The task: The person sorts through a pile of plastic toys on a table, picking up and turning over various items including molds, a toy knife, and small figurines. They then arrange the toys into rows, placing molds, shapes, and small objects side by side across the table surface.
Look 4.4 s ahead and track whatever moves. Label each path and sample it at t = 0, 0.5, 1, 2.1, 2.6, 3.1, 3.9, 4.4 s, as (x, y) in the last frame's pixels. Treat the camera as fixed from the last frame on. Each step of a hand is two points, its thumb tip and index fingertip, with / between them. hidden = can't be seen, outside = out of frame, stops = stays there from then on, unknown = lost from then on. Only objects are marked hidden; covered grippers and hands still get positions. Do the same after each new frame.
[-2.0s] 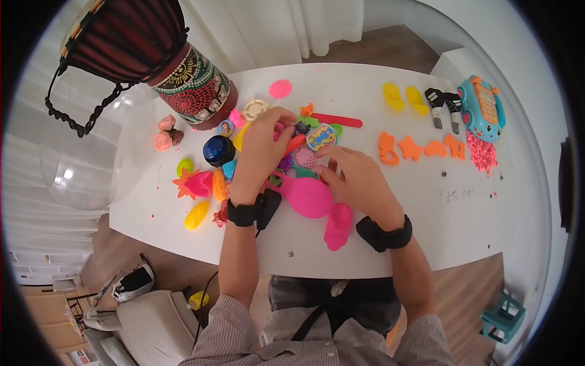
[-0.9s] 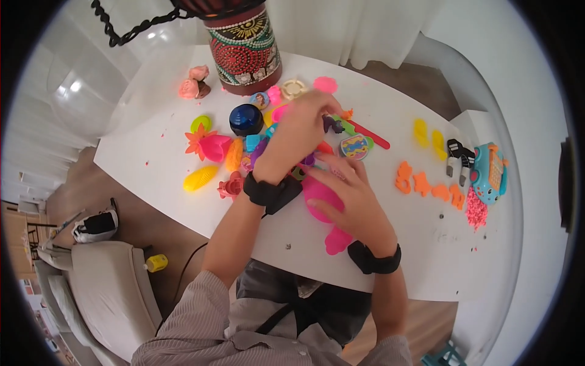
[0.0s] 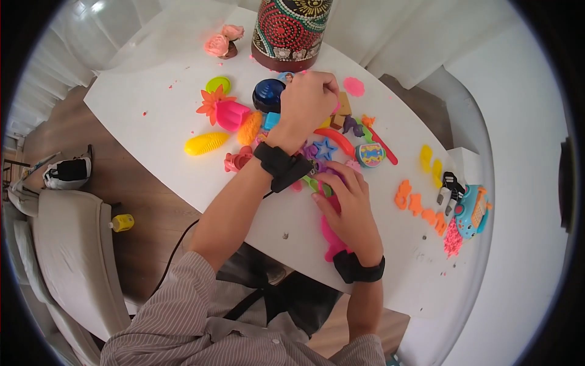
left hand: (327, 90)/(333, 95) (337, 96)/(343, 102) (359, 116)/(362, 125) (332, 89)/(341, 99) (327, 84)/(338, 94) (323, 77)/(333, 88) stops
right hand: (319, 197)/(322, 177) (315, 196)/(319, 174) (324, 192)/(330, 172) (323, 197)/(329, 176) (330, 186)/(339, 179) (336, 184)/(338, 169) (339, 184)/(338, 169) (341, 189)/(335, 164)

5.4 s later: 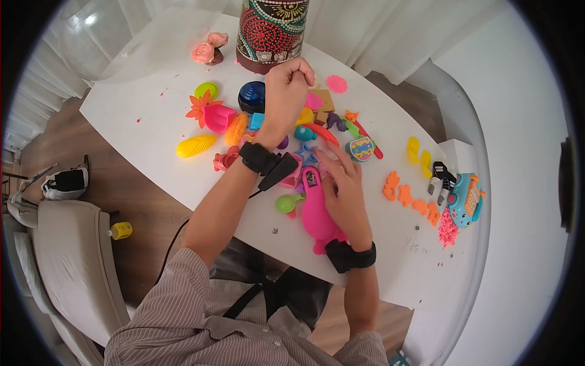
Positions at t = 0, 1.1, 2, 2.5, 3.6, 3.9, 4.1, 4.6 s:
blue star mold: (306, 154) (344, 150) (357, 106) (343, 98) (352, 110) stops
teal dinosaur mold: hidden (327, 192) (329, 192) (330, 192) (342, 173) (362, 177) (340, 186) (351, 180)
purple mold: hidden hidden hidden (343, 199) (325, 171) (321, 168) (321, 168) (330, 164)
left hand: (299, 74)/(309, 83) (304, 76)/(314, 84) (351, 109)/(350, 101) (344, 95)/(334, 87) (353, 110)/(355, 106) (346, 114)/(362, 103) (346, 115)/(354, 106) (348, 111)/(350, 104)
right hand: (327, 177)/(319, 157) (341, 163)/(342, 154) (316, 181)/(328, 159) (333, 203)/(331, 180) (354, 172)/(360, 144) (355, 167)/(361, 146) (325, 182)/(328, 160) (338, 168)/(342, 159)

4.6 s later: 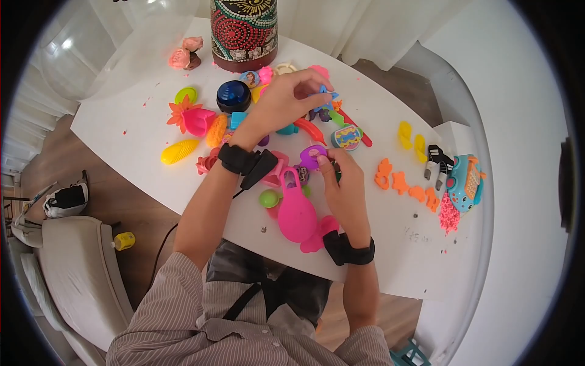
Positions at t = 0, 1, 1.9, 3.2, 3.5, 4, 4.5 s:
blue star mold: (326, 97) (344, 127) (335, 119) (320, 124) (314, 141) (312, 138) (309, 136)
teal dinosaur mold: (336, 171) hidden (345, 160) (327, 161) (317, 162) (304, 162) (313, 161)
purple mold: (313, 156) (346, 137) (340, 132) (314, 133) (292, 149) (288, 146) (284, 143)
left hand: (326, 100)/(328, 93) (334, 136)/(348, 122) (332, 130)/(348, 111) (314, 113)/(330, 118) (311, 126)/(322, 131) (310, 119)/(317, 126) (300, 97)/(317, 103)
right hand: (320, 160)/(325, 150) (346, 145)/(348, 145) (342, 166)/(356, 135) (330, 164)/(329, 150) (319, 168)/(318, 152) (297, 182)/(302, 152) (298, 200)/(293, 163)

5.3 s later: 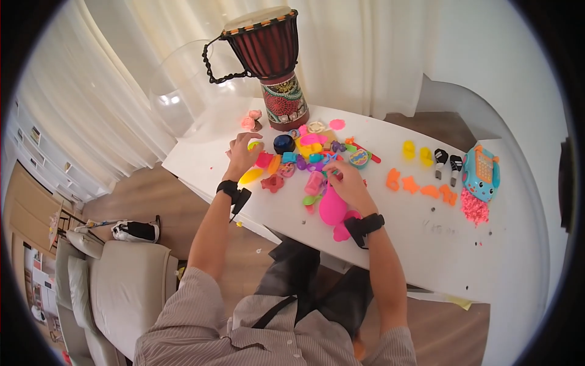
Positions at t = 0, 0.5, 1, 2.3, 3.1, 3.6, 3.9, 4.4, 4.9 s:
small pink figurine: (303, 130) (303, 130) (303, 130) (303, 130) (303, 130) hidden hidden hidden (232, 149)
pink toy slipper: (313, 139) (313, 139) (313, 139) (315, 141) hidden hidden hidden (268, 135) (268, 135)
left hand: (262, 147)/(260, 138) (288, 161)/(287, 145) (289, 159)/(282, 147) (315, 146)/(313, 132) (287, 141)/(286, 132) (309, 139)/(303, 126) (315, 140)/(311, 131) (273, 140)/(271, 129) (238, 145)/(231, 145)

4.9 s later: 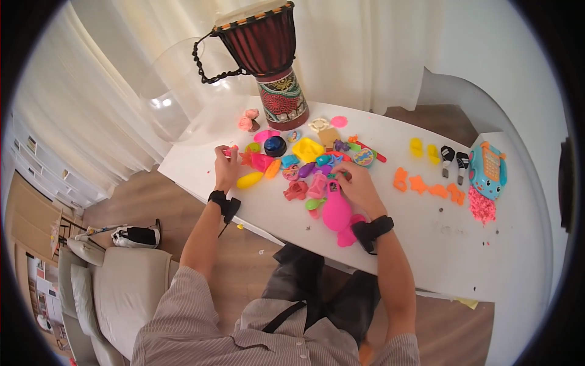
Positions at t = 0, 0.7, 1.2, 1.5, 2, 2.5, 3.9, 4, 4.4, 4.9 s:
teal dinosaur mold: (333, 176) (337, 173) (335, 174) (336, 173) (341, 174) (340, 174) (336, 169) (334, 165) (397, 138) (456, 202)
left hand: (235, 147)/(228, 148) (241, 150)/(241, 146) (244, 151)/(242, 146) (246, 153)/(244, 147) (242, 153)/(240, 145) (240, 153)/(236, 147) (240, 151)/(240, 146) stops
right hand: (341, 174)/(337, 171) (338, 175)/(336, 169) (334, 181)/(333, 171) (335, 180)/(332, 169) (342, 177)/(337, 168) (348, 169)/(340, 163) (342, 178)/(342, 169) (341, 178)/(342, 170) (402, 139)/(403, 137) (460, 207)/(463, 194)

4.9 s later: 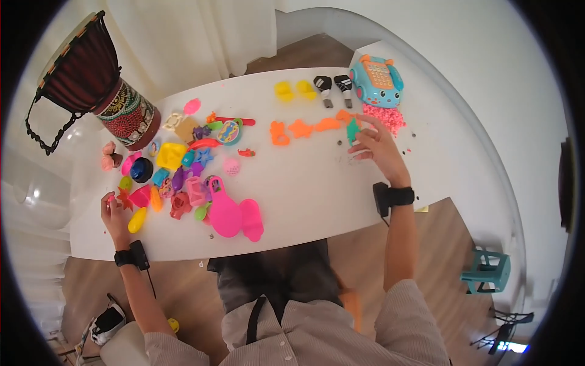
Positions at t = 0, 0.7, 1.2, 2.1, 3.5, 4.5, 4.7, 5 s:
teal dinosaur mold: (353, 131) (345, 139) (345, 144) (248, 149) (259, 107) (234, 133) (241, 138) (245, 138)
red toy knife: (236, 121) (236, 121) (236, 121) (236, 121) (236, 121) (219, 132) (221, 132) (223, 130)
right hand: (360, 134)/(357, 119) (343, 149)/(350, 139) (341, 155)/(350, 150) (248, 160)/(252, 147) (254, 110)/(260, 100) (235, 139)/(231, 125) (252, 139)/(239, 126) (255, 133)/(241, 121)

